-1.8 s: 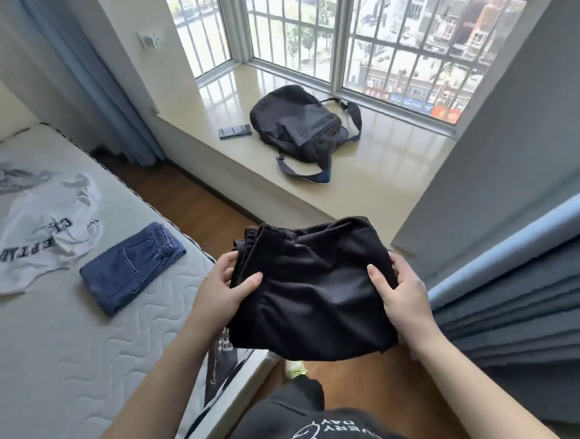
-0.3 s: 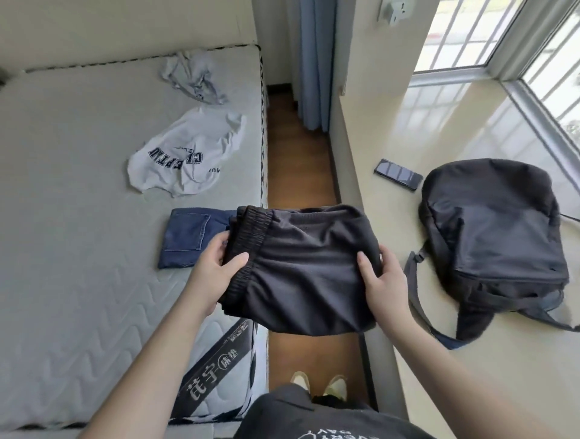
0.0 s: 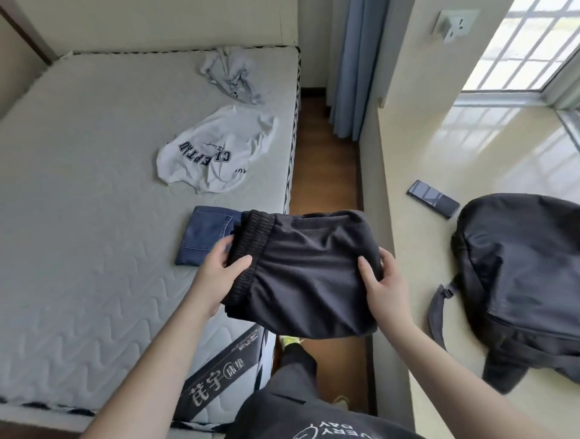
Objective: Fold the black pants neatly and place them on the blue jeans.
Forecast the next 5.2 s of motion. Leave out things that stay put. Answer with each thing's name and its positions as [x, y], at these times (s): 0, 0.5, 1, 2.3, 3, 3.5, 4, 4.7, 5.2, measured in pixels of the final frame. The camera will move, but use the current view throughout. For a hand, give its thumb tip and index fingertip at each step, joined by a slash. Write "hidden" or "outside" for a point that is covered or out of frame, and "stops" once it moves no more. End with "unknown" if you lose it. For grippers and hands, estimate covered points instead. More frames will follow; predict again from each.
black pants: [304, 273] [251, 220] [239, 224] [222, 232] [223, 237] [224, 234] [221, 230] [207, 227] [207, 227]
left hand: [248, 257]/[241, 236] [212, 212]/[207, 195] [210, 214]/[204, 205] [196, 232]/[187, 233] [207, 213]/[196, 211] [199, 211]/[194, 205] [220, 246]/[211, 233] [205, 219]/[199, 209] [182, 179]/[184, 177]
right hand: [360, 257]/[363, 248] [292, 204]/[296, 197] [273, 218]/[276, 213] [240, 245]/[252, 227] [244, 211]/[252, 210] [249, 211]/[255, 207] [229, 246]/[233, 232] [237, 216]/[239, 204] [225, 176]/[233, 169]

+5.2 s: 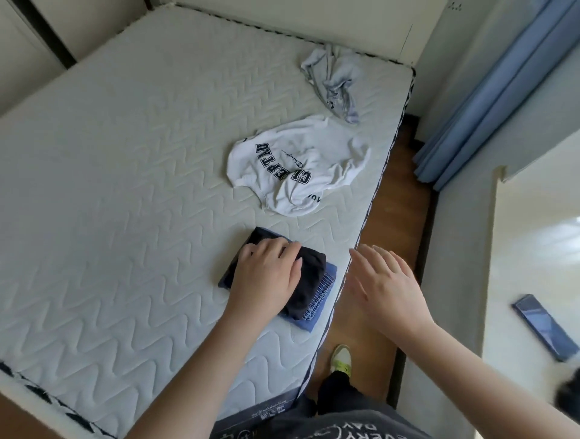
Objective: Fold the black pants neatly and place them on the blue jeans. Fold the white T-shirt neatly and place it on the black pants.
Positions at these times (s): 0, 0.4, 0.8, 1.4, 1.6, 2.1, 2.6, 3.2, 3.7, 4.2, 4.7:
left hand: [293, 258]/[292, 249] [361, 266]/[353, 245] [438, 260]/[423, 238] [453, 222]/[442, 212] [436, 193]/[421, 189] [436, 136]/[421, 132] [445, 101]/[428, 101] [380, 115]/[363, 118] [363, 109]/[350, 113] [355, 118]/[347, 111] [337, 123]/[336, 117]
right hand: [349, 273]/[353, 255] [418, 287]/[423, 267] [489, 280]/[488, 255] [512, 237]/[506, 223] [489, 208]/[482, 201] [473, 160]/[471, 150] [467, 114]/[462, 103] [403, 98]/[390, 90] [382, 98]/[370, 92] [363, 103]/[354, 98] [354, 133]/[349, 127]

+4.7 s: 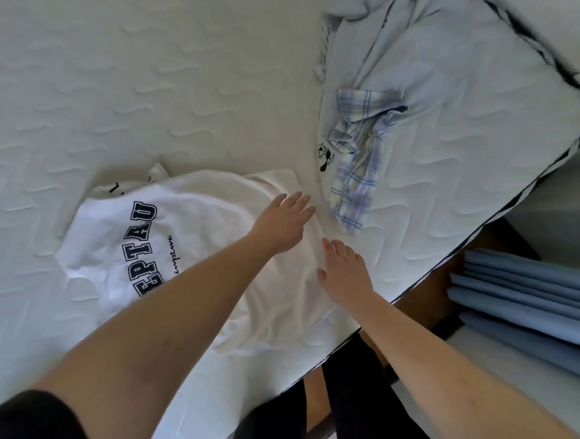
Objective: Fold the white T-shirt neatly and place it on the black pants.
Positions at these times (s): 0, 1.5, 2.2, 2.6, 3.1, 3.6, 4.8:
white T-shirt with black lettering: [204, 249] [167, 291] [164, 308] [166, 313] [171, 316] [129, 320] outside
left hand: [300, 224]/[312, 201] [45, 299]/[53, 269] [13, 397]/[23, 395] [46, 370]/[27, 404] outside outside unknown
right hand: [317, 267]/[326, 236] [282, 380]/[296, 379] [249, 408]/[279, 405] [286, 403]/[293, 380] [327, 378]/[343, 370] [249, 338]/[271, 342] unknown

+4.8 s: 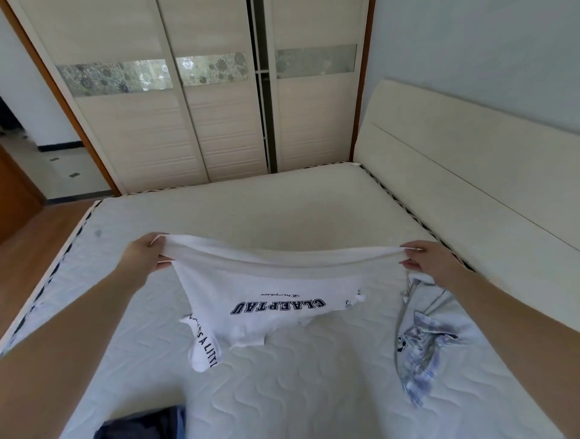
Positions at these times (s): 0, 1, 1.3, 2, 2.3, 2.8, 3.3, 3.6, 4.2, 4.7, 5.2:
white T-shirt with black lettering: [272, 290] [284, 369] [280, 323] [267, 151] [269, 211] [281, 300] [285, 334] [287, 349] [292, 366] [292, 362] [292, 366]
left hand: [160, 238]/[168, 237] [188, 423]/[192, 429] [216, 301]/[221, 304] [156, 112]/[156, 112] [179, 219]/[181, 219] [209, 373]/[212, 374] outside outside outside outside outside
right hand: [408, 252]/[401, 248] [387, 399]/[390, 402] [345, 291]/[342, 291] [353, 107]/[353, 106] [352, 203]/[351, 203] [367, 341]/[366, 342] [389, 398]/[388, 398] [401, 431]/[407, 436] outside outside/[405, 437] outside

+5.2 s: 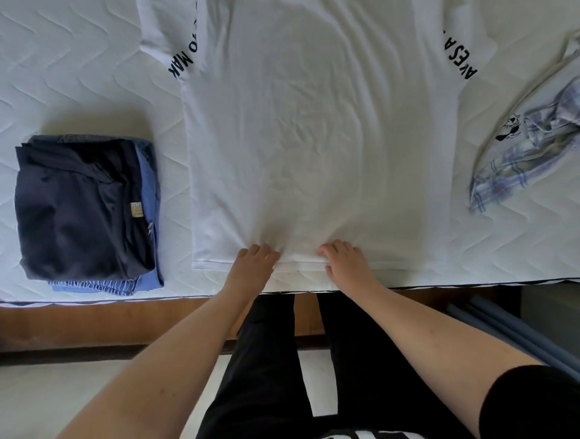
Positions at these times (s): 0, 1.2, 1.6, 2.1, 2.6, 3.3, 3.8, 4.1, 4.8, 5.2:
left hand: [262, 281]/[268, 262] [269, 251]/[273, 241] [277, 252]/[288, 235] [296, 233]/[287, 232] [260, 257]/[280, 246] [210, 269]/[230, 231] [196, 268]/[202, 250] [197, 267]/[202, 251] [191, 265]/[185, 252] [188, 267]/[195, 257]
right hand: [329, 264]/[323, 250] [333, 256]/[329, 244] [327, 233]/[325, 234] [327, 246]/[322, 233] [338, 258]/[330, 248] [408, 274]/[390, 242] [430, 267]/[442, 251] [437, 260]/[442, 254] [433, 266]/[441, 252] [431, 266]/[441, 249]

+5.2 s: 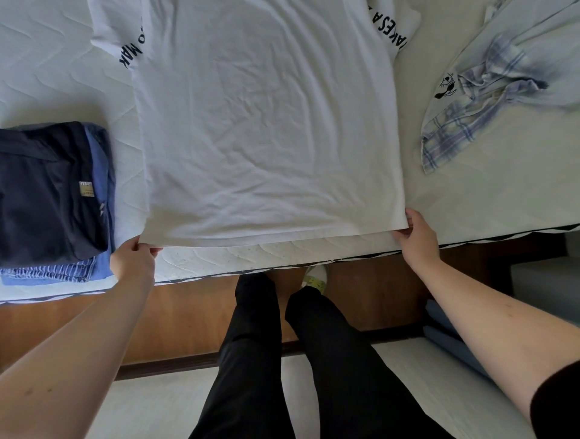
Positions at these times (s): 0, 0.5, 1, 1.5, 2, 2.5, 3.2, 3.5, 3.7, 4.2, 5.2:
white T-shirt with black lettering: [267, 100] [268, 99] [271, 103] [273, 102] [273, 102] [273, 102] [261, 77] [263, 80] [262, 80] [263, 81] [265, 86]
left hand: [143, 248]/[151, 238] [143, 250]/[153, 239] [142, 262]/[153, 252] [169, 234]/[170, 213] [147, 156]/[148, 130] [106, 44]/[96, 20] [83, 7]/[77, 13] [68, 36]/[76, 52] [62, 50]/[74, 51] [91, 63]/[94, 66] [113, 81]/[115, 84]
right hand: [392, 227]/[401, 210] [403, 222]/[406, 212] [419, 232]/[415, 222] [352, 214]/[354, 191] [258, 138]/[262, 110] [213, 73]/[215, 45] [171, 23]/outside [173, 18]/outside [171, 16]/outside [157, 24]/outside [166, 79]/[156, 76]

